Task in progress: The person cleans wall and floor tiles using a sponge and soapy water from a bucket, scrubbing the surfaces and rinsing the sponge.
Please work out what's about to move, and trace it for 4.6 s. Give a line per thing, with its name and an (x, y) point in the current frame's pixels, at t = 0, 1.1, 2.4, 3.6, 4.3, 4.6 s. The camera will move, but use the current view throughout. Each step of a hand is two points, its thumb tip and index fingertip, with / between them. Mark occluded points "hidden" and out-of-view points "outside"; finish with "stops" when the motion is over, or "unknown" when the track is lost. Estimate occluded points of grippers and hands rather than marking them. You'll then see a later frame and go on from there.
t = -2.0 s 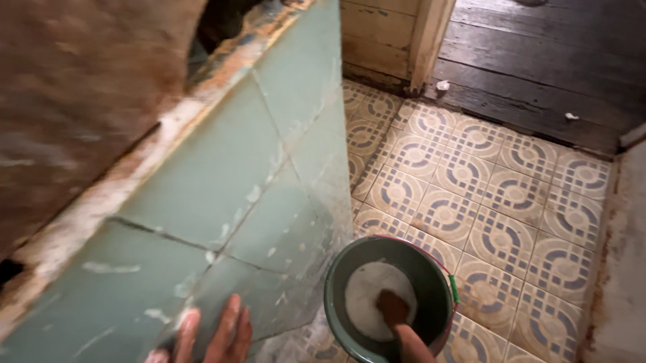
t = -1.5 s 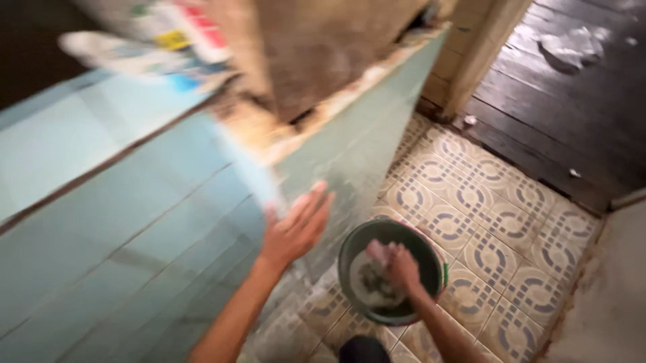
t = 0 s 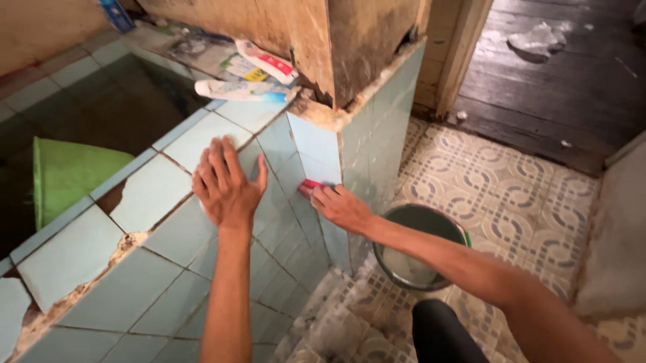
red scrub brush: (311, 189) (309, 170) (315, 159) (310, 148) (315, 149) (319, 212)
right hand: (319, 203)/(314, 194) (322, 183)/(320, 177) (327, 177)/(323, 164) (320, 171)/(321, 147) (323, 170)/(326, 143) (331, 220)/(319, 208)

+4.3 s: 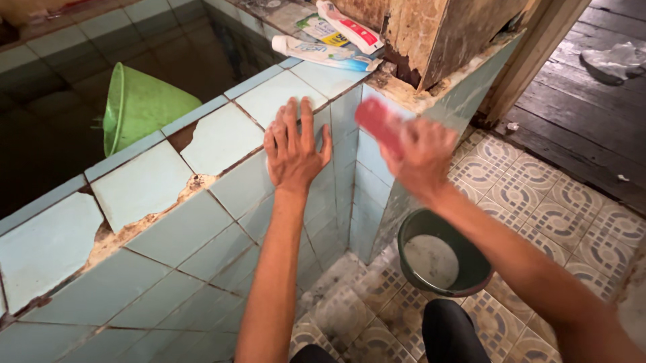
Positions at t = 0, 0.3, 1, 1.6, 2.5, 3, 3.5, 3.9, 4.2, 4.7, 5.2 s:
red scrub brush: (380, 123) (364, 190) (371, 200) (435, 123) (512, 56) (443, 110) (414, 144) (394, 126) (375, 200) (371, 140) (378, 122)
left hand: (322, 124)/(303, 98) (322, 125)/(303, 98) (322, 122)/(304, 96) (323, 120)/(306, 95) (324, 119)/(305, 94) (322, 118)/(305, 97) (321, 118)/(302, 101) (324, 121)/(305, 96) (332, 124)/(310, 95) (335, 132)/(312, 102) (338, 130)/(313, 100)
right hand: (382, 147)/(394, 118) (374, 200)/(365, 186) (386, 207)/(374, 192) (422, 143)/(449, 130) (504, 65)/(517, 61) (437, 128)/(458, 112) (409, 156)/(432, 138) (399, 146)/(405, 126) (383, 214)/(374, 203) (385, 152)/(377, 138) (383, 148)/(384, 118)

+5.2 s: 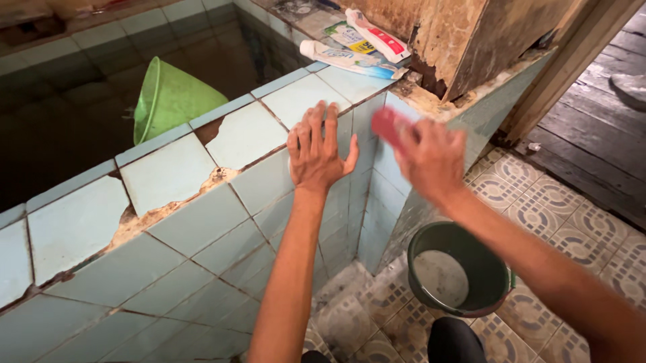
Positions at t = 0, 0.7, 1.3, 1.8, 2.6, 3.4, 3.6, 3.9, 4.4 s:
red scrub brush: (393, 128) (383, 150) (380, 208) (390, 152) (395, 126) (389, 132) (379, 202) (386, 211) (400, 135)
right hand: (396, 154)/(399, 125) (397, 168)/(386, 145) (389, 220)/(375, 203) (403, 173)/(396, 152) (405, 149)/(401, 125) (408, 149)/(397, 127) (391, 215)/(381, 200) (400, 225)/(392, 206) (405, 154)/(398, 128)

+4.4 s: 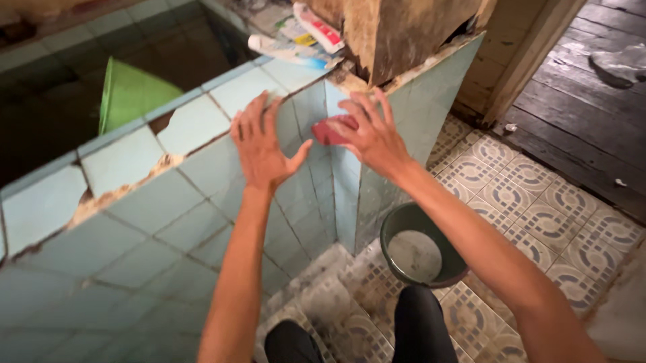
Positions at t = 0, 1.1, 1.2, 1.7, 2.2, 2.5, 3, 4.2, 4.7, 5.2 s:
red scrub brush: (334, 129) (325, 104) (329, 98) (330, 151) (328, 156) (326, 128) (328, 163) (325, 86) (327, 145) (330, 172)
left hand: (312, 145)/(278, 103) (333, 126)/(312, 102) (334, 125)/(313, 90) (336, 165)/(322, 142) (339, 167)/(319, 152) (336, 141)/(314, 124) (335, 166)/(319, 155) (337, 98)/(309, 82) (338, 151)/(315, 135) (339, 178)/(320, 166)
right hand: (342, 146)/(329, 122) (357, 125)/(348, 105) (358, 125)/(348, 105) (358, 127)/(348, 106) (356, 127)/(347, 107) (355, 126)/(347, 105) (354, 129)/(346, 108) (356, 126)/(347, 106) (355, 127)/(360, 107) (357, 126)/(357, 106)

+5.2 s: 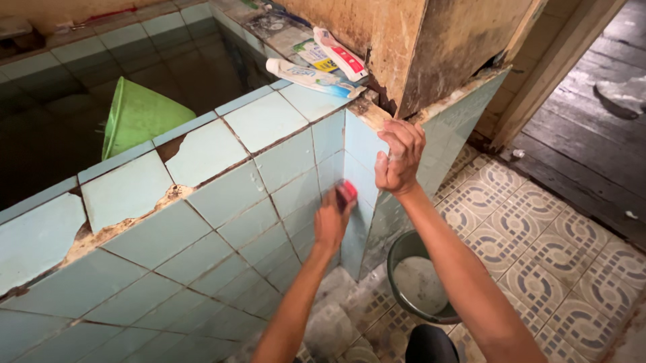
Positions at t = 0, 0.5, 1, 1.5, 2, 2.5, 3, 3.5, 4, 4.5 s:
red scrub brush: (345, 195) (347, 120) (347, 160) (345, 196) (350, 121) (346, 183) (344, 195) (357, 146) (378, 157) (350, 136)
left hand: (354, 201)/(335, 188) (361, 133)/(332, 115) (360, 169)/(342, 159) (355, 198)/(340, 190) (362, 135)/(334, 117) (356, 189)/(337, 176) (355, 199)/(335, 185) (368, 155)/(341, 138) (390, 170)/(364, 143) (364, 146)/(341, 128)
right hand: (381, 152)/(382, 132) (383, 151)/(383, 132) (380, 159)/(384, 134) (374, 167)/(382, 134) (375, 167)/(380, 135) (375, 166)/(380, 135) (376, 164)/(381, 134) (375, 165)/(382, 131) (374, 183)/(387, 127) (371, 180)/(386, 132)

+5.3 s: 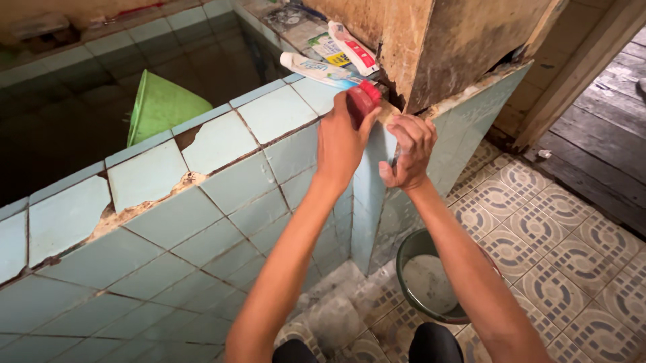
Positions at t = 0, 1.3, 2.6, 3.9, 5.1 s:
red scrub brush: (362, 101) (353, 182) (357, 174) (352, 190) (350, 178)
left hand: (376, 112)/(346, 95) (362, 188)/(343, 176) (366, 181)/(344, 166) (361, 194)/(345, 184) (360, 179)/(347, 174)

